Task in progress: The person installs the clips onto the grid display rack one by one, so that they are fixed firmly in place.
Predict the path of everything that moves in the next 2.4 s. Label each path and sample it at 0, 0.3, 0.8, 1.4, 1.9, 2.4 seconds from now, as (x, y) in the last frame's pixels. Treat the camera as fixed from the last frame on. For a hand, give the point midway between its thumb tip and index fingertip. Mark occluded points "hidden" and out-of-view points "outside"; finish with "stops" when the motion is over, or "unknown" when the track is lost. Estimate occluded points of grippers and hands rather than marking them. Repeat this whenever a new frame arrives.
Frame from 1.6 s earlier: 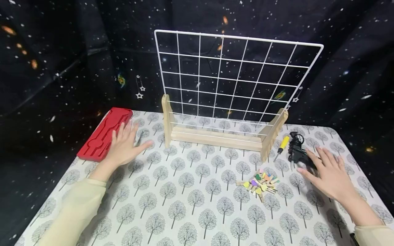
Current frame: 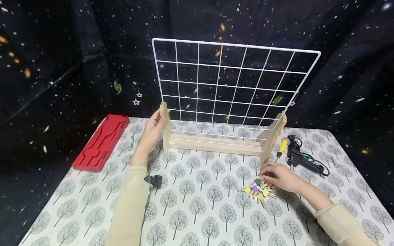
pink heart clip: hidden hidden (251, 157) (193, 89) (160, 44) (158, 32)
right hand: (256, 175) (257, 176) (249, 155) (191, 86) (157, 37) (155, 26)

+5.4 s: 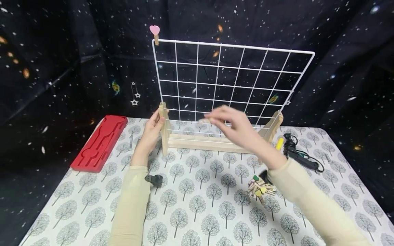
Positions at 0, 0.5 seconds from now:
bright yellow heart clip: (204, 121) (183, 46)
right hand: (206, 120) (181, 45)

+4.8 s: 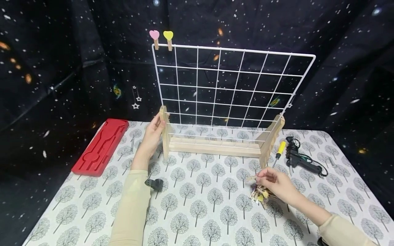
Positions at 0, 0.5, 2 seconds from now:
dark green heart clip: (253, 178) (230, 145) (183, 40)
right hand: (253, 177) (229, 143) (178, 34)

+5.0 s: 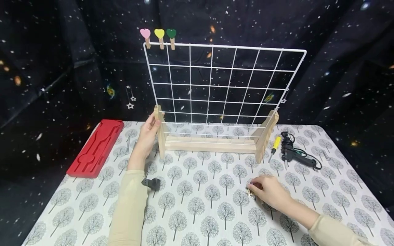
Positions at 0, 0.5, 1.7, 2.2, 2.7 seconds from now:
purple heart clip: (249, 187) (249, 188) (220, 112) (191, 36) (183, 34)
right hand: (244, 185) (243, 185) (215, 111) (188, 35) (181, 33)

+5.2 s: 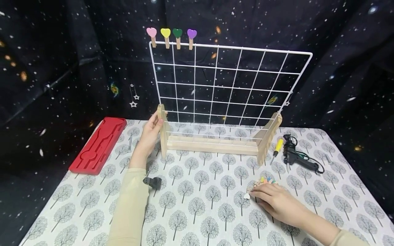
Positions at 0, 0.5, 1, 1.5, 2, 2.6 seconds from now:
white heart clip: (248, 196) (247, 199) (249, 197) (227, 163) (216, 86) (203, 34)
right hand: (250, 195) (242, 196) (246, 194) (224, 166) (210, 85) (198, 34)

